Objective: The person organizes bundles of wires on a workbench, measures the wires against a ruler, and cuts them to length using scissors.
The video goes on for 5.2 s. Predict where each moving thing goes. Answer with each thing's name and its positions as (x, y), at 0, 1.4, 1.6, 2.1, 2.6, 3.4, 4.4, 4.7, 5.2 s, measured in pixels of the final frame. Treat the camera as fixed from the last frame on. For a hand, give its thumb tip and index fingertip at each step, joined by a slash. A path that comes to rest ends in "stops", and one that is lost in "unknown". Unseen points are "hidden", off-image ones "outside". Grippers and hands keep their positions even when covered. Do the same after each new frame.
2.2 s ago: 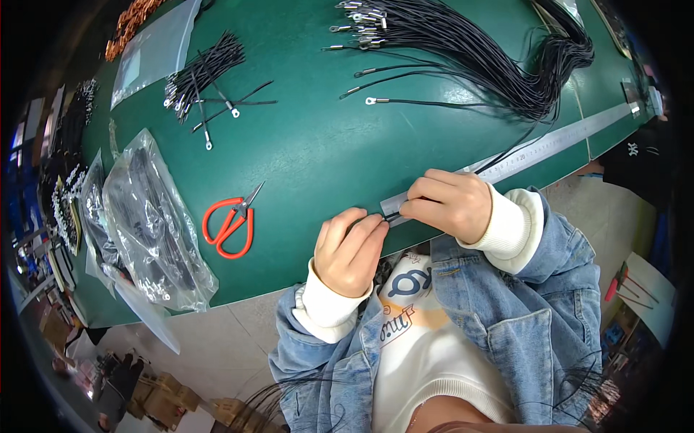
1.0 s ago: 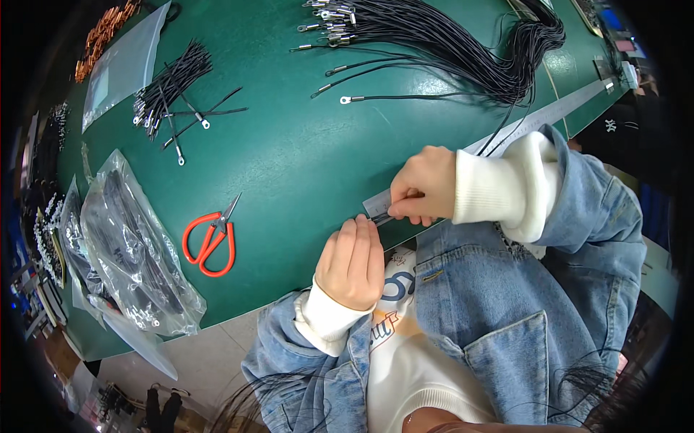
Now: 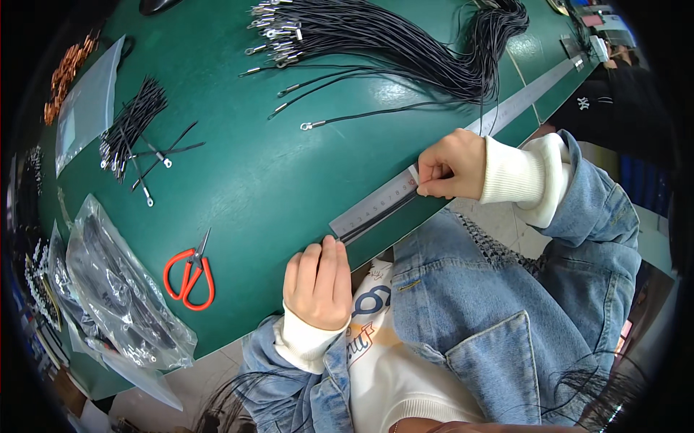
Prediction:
red-handled scissors: (192, 271) (192, 271) (192, 271) (192, 270) (199, 264) (398, 248) (403, 233) (412, 224) (406, 226)
pair of black wires with ring terminals: (385, 213) (385, 212) (385, 211) (381, 212) (375, 208) (344, 185) (335, 194) (333, 190) (329, 198)
left hand: (335, 265)/(336, 245) (329, 261)/(334, 245) (331, 259)/(336, 245) (193, 295)/(183, 278) (202, 288)/(193, 274) (405, 254)/(403, 223) (402, 237)/(396, 208) (405, 237)/(394, 200) (405, 244)/(389, 203)
right hand: (429, 189)/(434, 185) (428, 185)/(438, 181) (428, 185)/(438, 180) (425, 183)/(435, 177) (424, 183)/(432, 179) (425, 175)/(431, 175) (423, 179)/(421, 178) stops

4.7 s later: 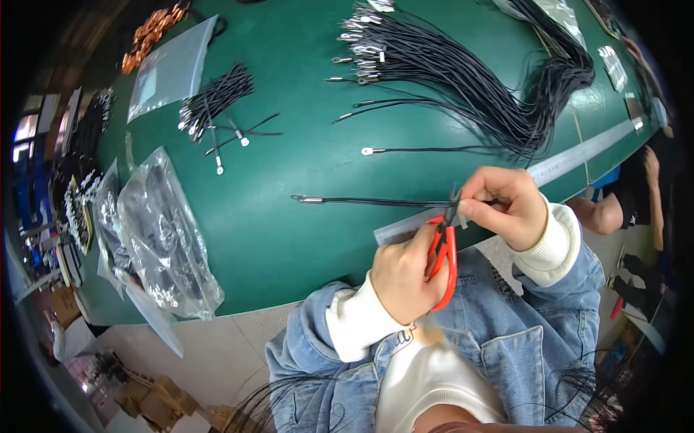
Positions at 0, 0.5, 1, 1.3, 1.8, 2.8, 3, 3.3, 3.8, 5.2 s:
red-handled scissors: (446, 249) (440, 249) (440, 254) (440, 253) (441, 252) (348, 239) (339, 237) (276, 249) (260, 219) (206, 232)
pair of black wires with ring terminals: (385, 202) (380, 208) (380, 211) (378, 211) (376, 208) (276, 214) (275, 208) hidden hidden hidden
short black wire piece with terminal: hidden hidden hidden hidden hidden hidden (268, 206) (268, 206) (268, 206) (232, 162)
left hand: (436, 259)/(435, 224) (434, 265)/(430, 225) (432, 265)/(429, 235) (432, 263)/(429, 233) (432, 265)/(427, 224) (357, 245)/(356, 226) (350, 236)/(355, 225) (289, 240)/(281, 223) (261, 221)/(250, 209) (206, 215)/(207, 214)
right hand: (465, 206)/(462, 206) (462, 210)/(459, 210) (463, 212)/(460, 212) (461, 212)/(459, 212) (460, 211)/(458, 213) (336, 195)/(344, 192) (320, 192)/(329, 189) (371, 202)/(377, 197) (525, 257)/(513, 240) (257, 141)/(254, 132)

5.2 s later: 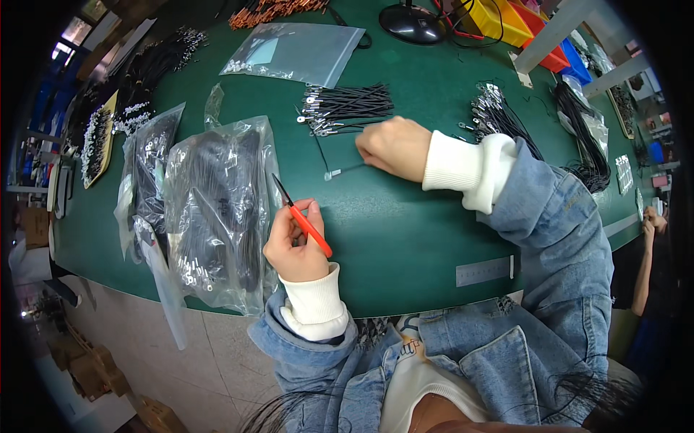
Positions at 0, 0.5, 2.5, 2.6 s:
red-handled scissors: (305, 222) (303, 218) (335, 204) (335, 204)
short black wire piece with terminal: (321, 152) (296, 111) hidden hidden
left hand: (310, 205)/(307, 205) (310, 203)/(307, 202) (437, 285)/(445, 281) (437, 285)/(446, 281)
right hand: (372, 159)/(373, 151) (309, 144)/(318, 139) (471, 286)/(470, 279) (474, 287)/(472, 279)

